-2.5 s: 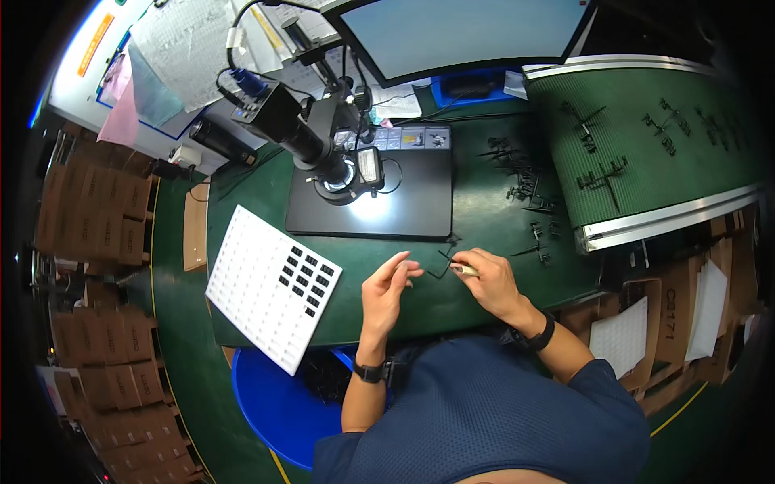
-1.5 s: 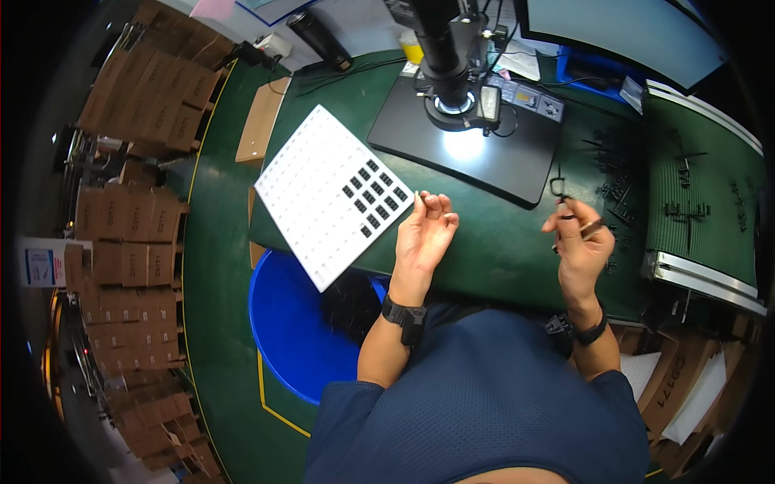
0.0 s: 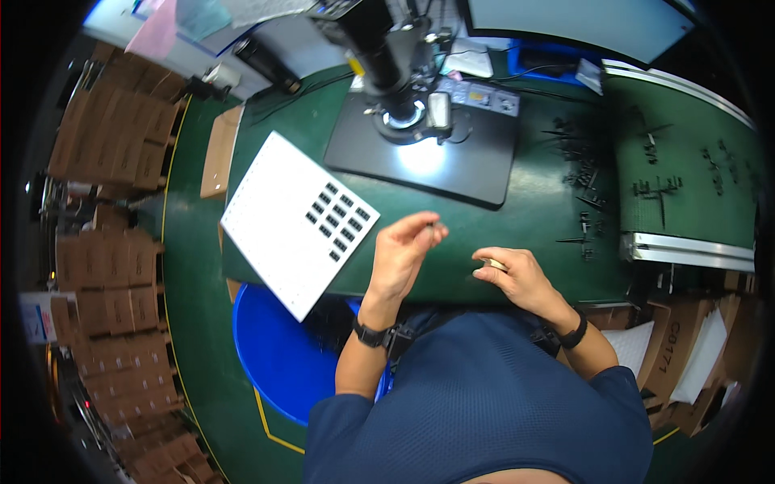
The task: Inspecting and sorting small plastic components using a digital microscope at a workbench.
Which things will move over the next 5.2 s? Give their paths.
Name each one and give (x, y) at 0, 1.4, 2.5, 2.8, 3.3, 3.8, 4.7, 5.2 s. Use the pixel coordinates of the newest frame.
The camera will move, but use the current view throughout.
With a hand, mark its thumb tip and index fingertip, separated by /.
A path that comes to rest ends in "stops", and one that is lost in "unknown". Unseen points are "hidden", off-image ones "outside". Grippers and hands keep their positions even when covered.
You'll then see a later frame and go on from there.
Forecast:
cream-handled craft knife: (495, 264) (506, 256) (482, 275) (478, 278) (477, 276) (475, 275) (507, 253) (503, 251)
small black plastic component: (435, 224) (477, 270) (472, 265) (472, 267) (476, 267) (474, 268) (433, 144) (413, 150)
left hand: (429, 233)/(437, 217) (470, 283)/(468, 259) (459, 269)/(464, 253) (457, 270)/(464, 255) (462, 267)/(462, 256) (458, 267)/(461, 258) (427, 151)/(417, 140) (425, 150)/(405, 139)
right hand: (476, 270)/(478, 259) (477, 267)/(474, 267) (483, 282)/(489, 267) (481, 282)/(487, 268) (479, 282)/(487, 268) (476, 281)/(485, 266) (506, 258)/(513, 248) (501, 257)/(506, 249)

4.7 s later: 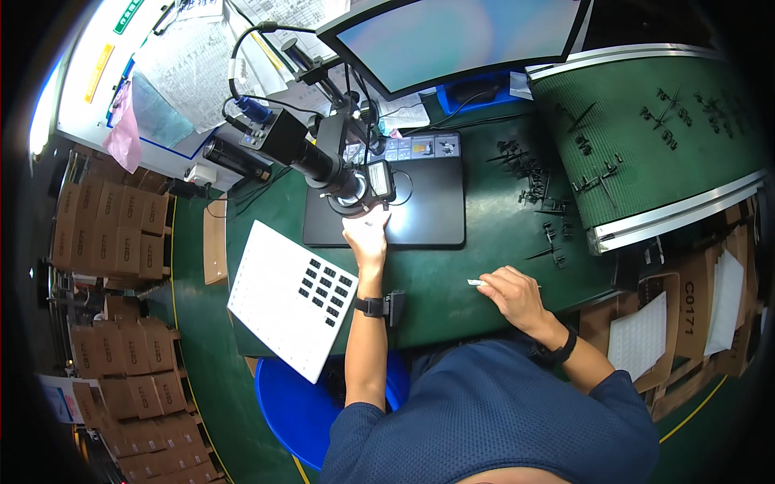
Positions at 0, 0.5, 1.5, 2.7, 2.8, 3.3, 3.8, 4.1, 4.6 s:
cream-handled craft knife: (481, 283) (478, 283) (479, 283) (481, 287) (489, 284) (581, 193) (516, 282) (491, 275) (504, 276)
black plastic sprue: (598, 178) (598, 178) (598, 178) (598, 178) (598, 178) (596, 175) (505, 258) (487, 258) (491, 266)
small black plastic component: (385, 207) (369, 217) (375, 214) (324, 319) stops
small black plastic component: hidden hidden hidden hidden hidden hidden (474, 258) (453, 275) (452, 294)
left hand: (388, 211)/(378, 203) (387, 210)/(368, 204) (377, 214)/(372, 209) (324, 321)/(321, 318) (329, 321)/(322, 316) (347, 308)/(337, 300) (468, 257)/(468, 250) (445, 272)/(445, 267) (450, 298)/(449, 279)
right hand: (481, 288)/(485, 278) (477, 288)/(480, 279) (479, 288)/(482, 280) (481, 293)/(483, 283) (491, 291)/(493, 280) (588, 196)/(599, 197) (504, 273)/(514, 271) (482, 277)/(490, 273) (489, 291)/(501, 262)

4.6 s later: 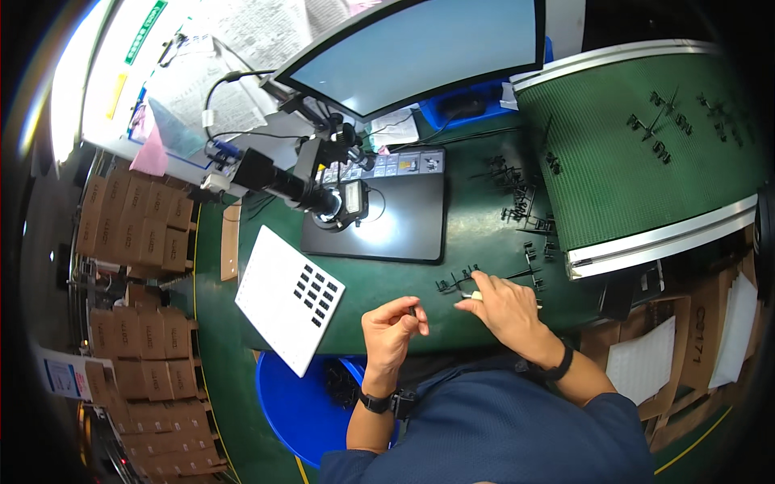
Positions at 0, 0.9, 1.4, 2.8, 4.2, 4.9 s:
cream-handled craft knife: (475, 295) (442, 322) (398, 321) (439, 311) (467, 302) (475, 294)
small black plastic component: (413, 310) (378, 316) (372, 315) (366, 226) (315, 302) (311, 318)
left hand: (410, 314)/(412, 295) (388, 324)/(386, 306) (388, 327)/(388, 310) (366, 236)/(364, 231) (334, 292)/(329, 286) (318, 323)/(314, 317)
right hand: (457, 309)/(473, 281) (423, 341)/(436, 290) (401, 329)/(404, 313) (441, 315)/(445, 304) (469, 305)/(470, 296) (469, 300)/(477, 286)

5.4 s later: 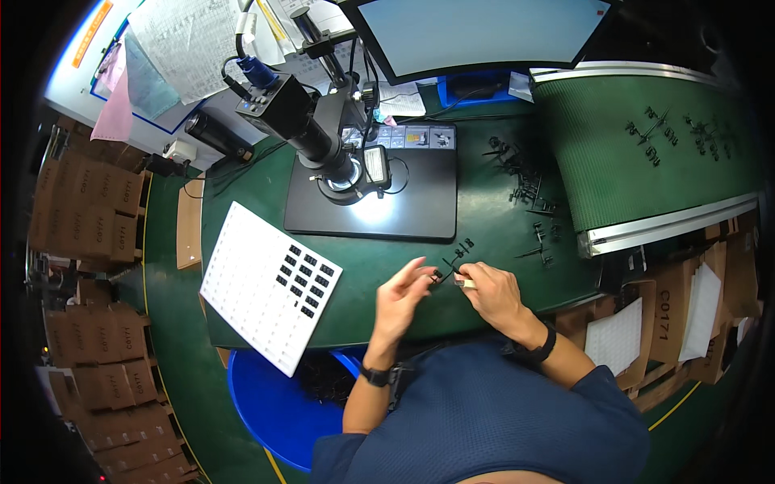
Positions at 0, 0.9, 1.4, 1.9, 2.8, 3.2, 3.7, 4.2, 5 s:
cream-handled craft knife: (467, 283) (451, 294) (438, 306) (437, 306) (476, 285) (480, 279) (475, 277) (477, 275) (482, 273)
small black plastic component: (435, 277) (418, 293) (425, 300) (428, 300) (375, 196) (355, 208) (351, 208) (377, 195) (295, 300)
left hand: (427, 277)/(424, 258) (422, 299)/(417, 282) (423, 302)/(424, 288) (426, 303)/(426, 292) (375, 199)/(364, 193) (373, 199)/(357, 197) (364, 198)/(349, 200) (367, 209)/(368, 203) (298, 304)/(295, 298)
right hand: (460, 279)/(464, 271) (449, 304)/(456, 286) (441, 312)/(445, 295) (440, 313)/(444, 298) (477, 291)/(482, 280) (470, 286)/(479, 266) (463, 285)/(473, 268) (474, 277)/(474, 269) (476, 274)/(478, 266)

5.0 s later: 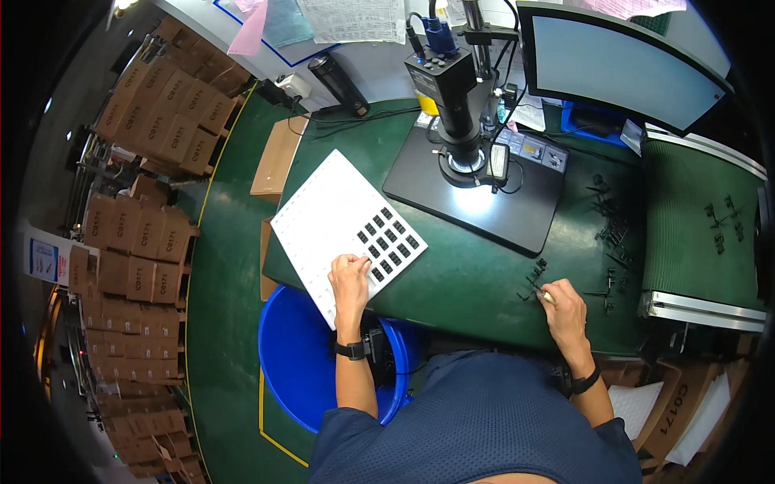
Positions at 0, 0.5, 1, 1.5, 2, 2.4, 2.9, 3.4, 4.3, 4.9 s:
cream-handled craft knife: (547, 296) (538, 306) (542, 296) (533, 298) (508, 310) (506, 312) (505, 312) (532, 305) (539, 296) (539, 295)
black plastic sprue: (534, 283) (513, 286) (528, 279) stops
small black plastic component: hidden (502, 279) (495, 269) (493, 288) (503, 298) (504, 300) (504, 302) (481, 234) (459, 191) (467, 191)
left hand: (365, 265)/(364, 259) (487, 274)/(493, 263) (487, 267)/(490, 261) (486, 298)/(486, 283) (494, 306)/(494, 292) (492, 307)/(497, 294) (492, 305)/(493, 295) (471, 239)/(475, 228) (461, 188)/(448, 183) (459, 190)/(451, 192)
right hand: (541, 296)/(546, 289) (519, 300)/(519, 294) (529, 290)/(528, 303) (523, 303)/(536, 293) (507, 319)/(517, 301) (508, 320)/(516, 305) (506, 319)/(515, 306) (530, 311)/(539, 300) (537, 302)/(545, 297) (537, 302)/(544, 296)

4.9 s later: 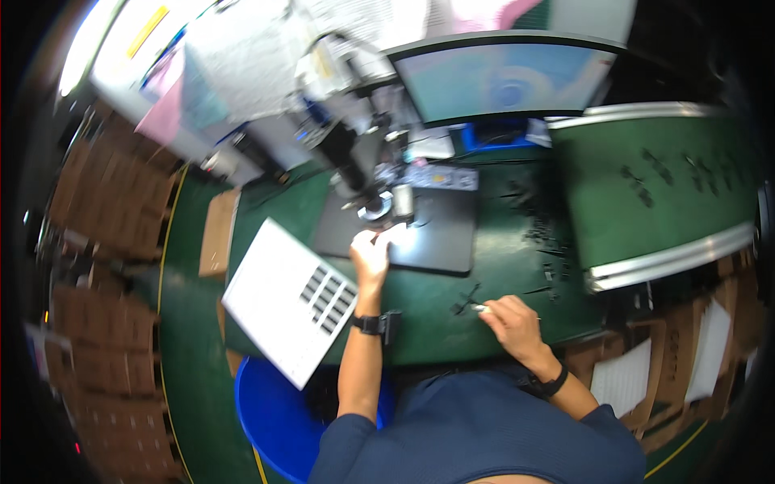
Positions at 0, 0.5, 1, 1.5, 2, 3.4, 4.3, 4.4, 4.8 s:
cream-handled craft knife: (483, 309) (488, 304) (487, 303) (482, 314) (469, 331) (451, 333) (452, 331) (456, 323) (473, 319)
small black plastic component: (390, 232) (307, 314) (310, 314) stops
small black plastic component: hidden hidden hidden hidden (446, 311) (439, 330) (439, 328) (438, 323) (397, 245)
left hand: (385, 232)/(380, 236) (310, 315)/(306, 313) (324, 321)/(308, 309) (338, 314)/(331, 305) (441, 305)/(447, 304) (441, 336)/(438, 321) (441, 330)/(437, 320) (439, 325)/(437, 313) (398, 253)/(394, 247)
right hand: (483, 315)/(488, 308) (489, 310)/(492, 300) (490, 308)/(492, 299) (474, 317)/(479, 301) (462, 318)/(468, 314) (456, 339)/(460, 326) (454, 336)/(460, 321) (459, 329)/(465, 315) (474, 323)/(479, 314)

